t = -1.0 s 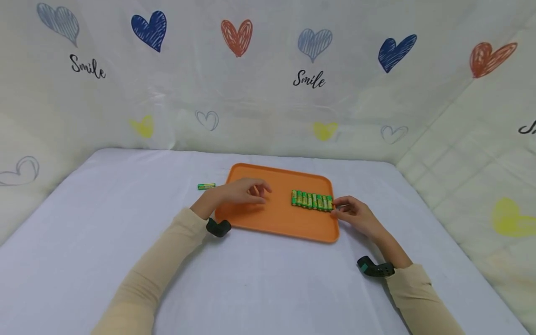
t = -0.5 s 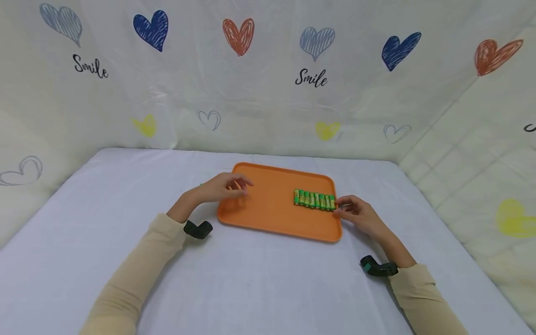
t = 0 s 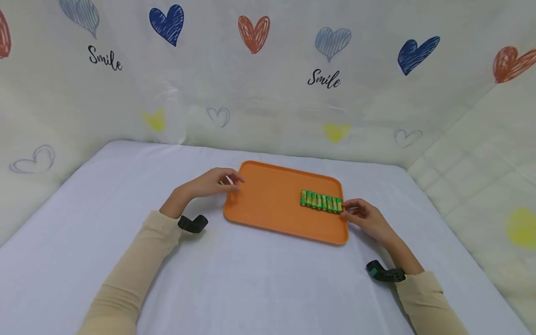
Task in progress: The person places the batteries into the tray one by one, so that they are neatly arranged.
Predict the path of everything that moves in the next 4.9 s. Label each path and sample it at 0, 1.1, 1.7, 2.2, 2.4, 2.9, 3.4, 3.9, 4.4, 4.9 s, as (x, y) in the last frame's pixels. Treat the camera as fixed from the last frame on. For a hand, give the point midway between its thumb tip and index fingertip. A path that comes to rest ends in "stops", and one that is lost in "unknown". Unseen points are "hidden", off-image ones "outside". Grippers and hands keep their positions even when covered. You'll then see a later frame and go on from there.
green battery: hidden (218, 184) (223, 182) (235, 181) (239, 180) (258, 180) (275, 185) (288, 187) (294, 191) (299, 192)
left hand: (247, 186) (224, 184) (228, 184) (240, 184) (245, 183) (263, 184) (280, 188) (293, 190) (300, 193) (305, 195)

